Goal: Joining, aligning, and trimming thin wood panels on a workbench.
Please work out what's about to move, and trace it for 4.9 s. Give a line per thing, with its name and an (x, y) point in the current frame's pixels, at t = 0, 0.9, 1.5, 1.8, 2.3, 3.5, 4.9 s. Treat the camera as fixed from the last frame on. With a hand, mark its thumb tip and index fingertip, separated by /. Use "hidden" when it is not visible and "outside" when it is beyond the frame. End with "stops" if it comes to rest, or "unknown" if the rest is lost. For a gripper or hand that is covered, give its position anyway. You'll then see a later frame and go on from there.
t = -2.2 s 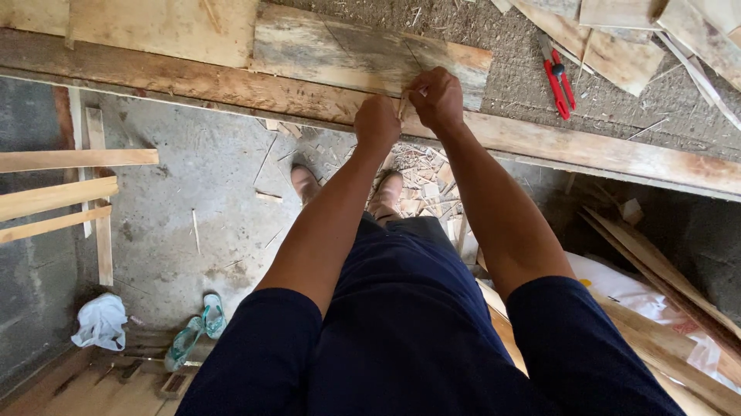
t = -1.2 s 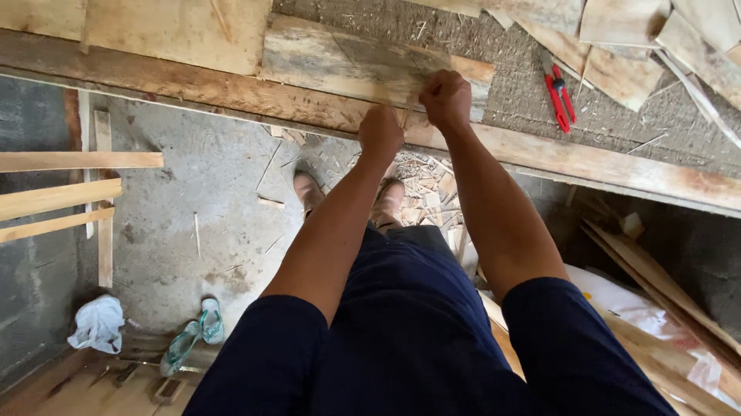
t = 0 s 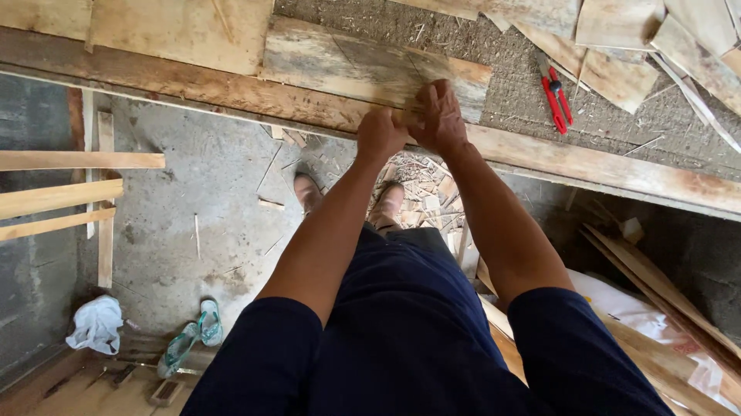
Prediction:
left hand: (401, 120)/(389, 118) (392, 113)/(387, 122) (394, 118)/(392, 125) (385, 118)/(383, 95) (382, 119)/(374, 108) (405, 120)/(409, 103) (421, 145)/(423, 62)
right hand: (402, 124)/(420, 94) (408, 138)/(420, 93) (399, 139)/(419, 84) (397, 130)/(420, 75) (410, 88)/(421, 88) (413, 175)/(443, 148) (401, 175)/(453, 137)

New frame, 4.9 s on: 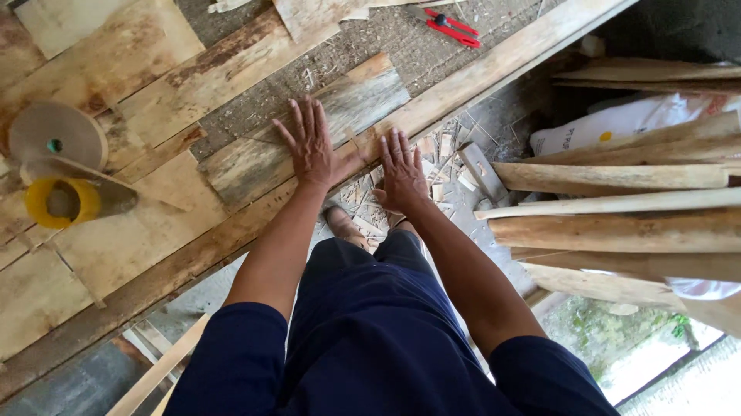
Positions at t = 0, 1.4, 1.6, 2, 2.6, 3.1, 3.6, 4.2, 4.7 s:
left hand: (366, 161)/(313, 103) (314, 260)/(315, 263) (307, 231)/(317, 238) (320, 230)/(328, 245) (329, 231)/(335, 246) (333, 232)/(342, 248) (334, 232)/(344, 248) (339, 235)/(343, 244) (338, 234)/(341, 242)
right hand: (371, 195)/(384, 135) (424, 95)/(423, 73) (441, 54)/(445, 23) (436, 31)/(438, 21) outside outside outside outside outside

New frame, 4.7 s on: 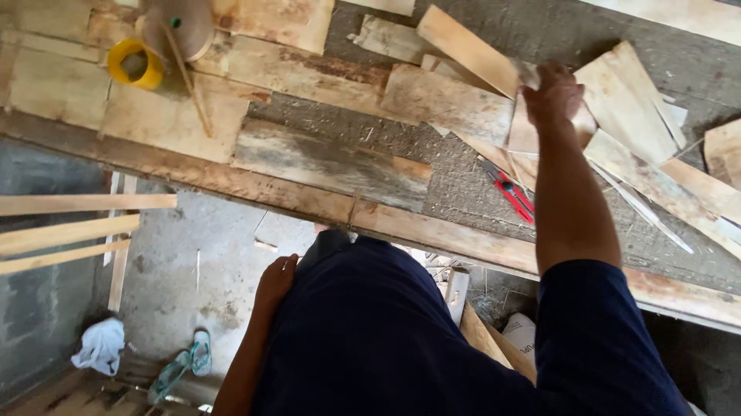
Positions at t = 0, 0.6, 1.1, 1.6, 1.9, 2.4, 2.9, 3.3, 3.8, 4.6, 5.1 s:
wide grey-mottled veneer panel: (448, 104) (448, 104) (448, 104) (448, 104) (448, 104) (448, 104) (475, 113) (525, 70) (605, 89) (512, 88) (420, 121)
squarish tan veneer piece: (526, 127) (526, 127) (526, 127) (526, 127) (556, 123) (630, 73) (591, 90) stops
long narrow veneer strip: (660, 191) (660, 191) (695, 206) outside outside stops
straight narrow veneer slat: hidden hidden hidden (725, 208) (706, 200) stops
thin grey tapered veneer strip: (637, 202) (590, 152) stops
left hand: (294, 257)/(294, 261) (295, 257)/(294, 263) (301, 253)/(297, 257) (301, 252)/(297, 254) (302, 251)/(296, 252) (302, 256)/(297, 257) (302, 256)/(298, 258) (303, 255)/(299, 257) (303, 254)/(299, 257) (299, 252)/(297, 253) (288, 244)/(285, 242)
right hand: (518, 87)/(535, 68) (512, 88)/(528, 60) (615, 155)/(622, 132) (655, 126)/(680, 77) (601, 151)/(576, 109) (663, 106)/(664, 84) (528, 158)/(560, 95) (562, 146)/(598, 87) (586, 148)/(642, 108) (537, 158)/(584, 109) (461, 177)/(485, 127)

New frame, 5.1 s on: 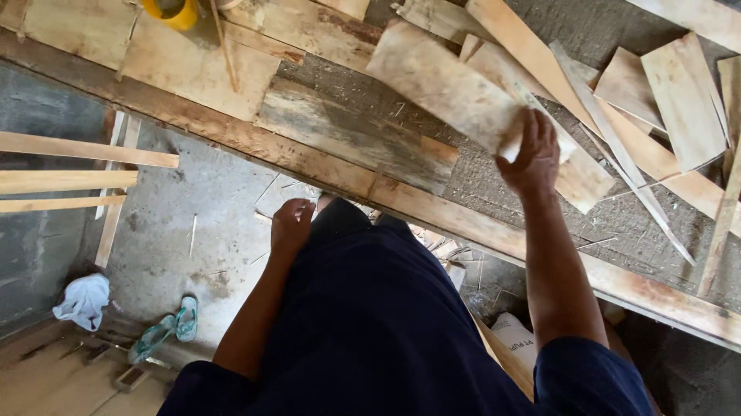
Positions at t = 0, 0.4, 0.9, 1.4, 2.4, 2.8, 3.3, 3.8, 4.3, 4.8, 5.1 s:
red-handled scissors: (538, 186) (538, 186) (538, 186) (538, 186) (538, 186) (529, 174) (515, 172) (523, 177) (527, 176) (620, 196) (600, 196)
wide grey-mottled veneer panel: (461, 95) (304, 83) (206, 48) (256, 62) (354, 124) (370, 129) (356, 135) (370, 115) (390, 109) (539, 94) (586, 88)
left hand: (311, 204)/(307, 203) (303, 165)/(299, 159) (323, 126)/(332, 115) (322, 128)/(322, 124) (303, 114)/(303, 115) (295, 139)/(298, 136) (288, 166)/(291, 155) (296, 146)/(297, 136) (309, 129)/(313, 124) (423, 104)/(416, 93) (458, 88)/(451, 101)
right hand: (496, 156)/(531, 106) (454, 154)/(483, 107) (437, 166)/(471, 120) (434, 187)/(481, 156) (516, 191)/(542, 172) (534, 178)/(549, 168) (534, 181)/(542, 169) (539, 184)/(542, 170) (551, 176)/(554, 171) (623, 190)/(627, 196) (606, 188)/(609, 192)

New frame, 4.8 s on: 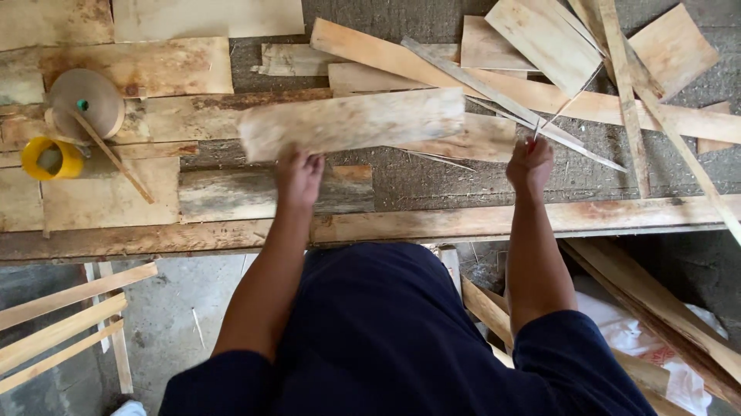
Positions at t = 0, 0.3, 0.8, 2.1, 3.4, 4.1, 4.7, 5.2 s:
red-handled scissors: (533, 141) (519, 146) (531, 141) (580, 111) (374, 122) (394, 143) (511, 249) (529, 265)
wide grey-mottled veneer panel: (353, 121) (378, 108) (380, 106) (267, 62) (251, 65) (309, 43) (412, 44) (404, 51)
orange-stained veneer panel: (463, 139) (463, 139) (450, 127) (364, 66) (325, 61) (361, 56) (460, 70) (445, 82)
small square veneer scrap with slivers: (362, 120) (362, 120) (362, 120) (362, 120) (363, 107) (371, 119) (493, 222) (511, 231)
left hand: (303, 147)/(297, 139) (333, 117)/(335, 129) (333, 116)/(333, 117) (218, 113)/(220, 104) (203, 126)/(208, 115) (238, 85)/(242, 82) (354, 52)/(360, 62) (372, 114)/(372, 108)
right hand: (522, 141)/(529, 144) (509, 144)/(515, 146) (517, 141)/(522, 139) (593, 105)/(585, 111) (380, 137)/(386, 132) (373, 137)/(382, 143) (497, 238)/(500, 251) (515, 250)/(513, 253)

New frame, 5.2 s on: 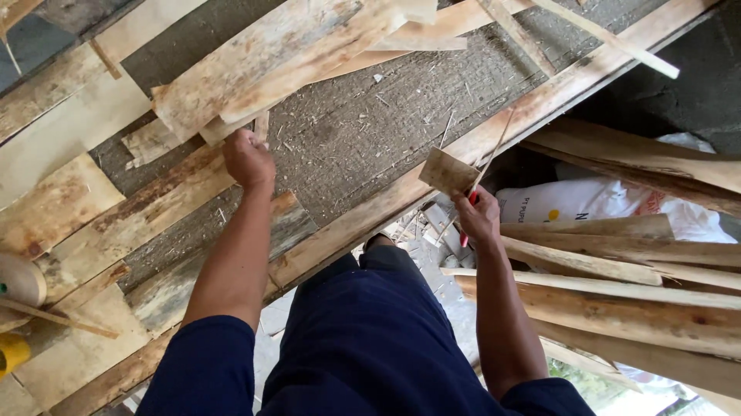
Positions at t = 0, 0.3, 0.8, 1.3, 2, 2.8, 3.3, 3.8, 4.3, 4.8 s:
red-handled scissors: (471, 200) (453, 182) (360, 162) (306, 205) (234, 336) (317, 269) (381, 165) outside (436, 3) (450, 13)
orange-stained veneer panel: (318, 60) (318, 60) (318, 60) (318, 60) (318, 60) (318, 60) (318, 60) (318, 60) (318, 60) (303, 79)
small square veneer scrap with slivers: (448, 173) (424, 160) (318, 156) (266, 212) (215, 367) hidden hidden hidden hidden hidden
left hand: (259, 144)/(253, 139) (275, 154)/(265, 149) (305, 166)/(322, 158) (285, 210)/(295, 210) (247, 338)/(247, 336) (245, 346)/(264, 339) (234, 363)/(246, 374) (216, 271)/(214, 282) (184, 153)/(175, 161) (178, 126)/(178, 122)
right hand: (453, 193)/(454, 196) (432, 180)/(436, 187) (336, 170)/(343, 173) (291, 218)/(303, 211) (234, 355)/(236, 337) (307, 285)/(308, 273) (373, 167)/(378, 162) (432, 4)/outside (423, 9)/(424, 6) (435, 24)/(437, 17)

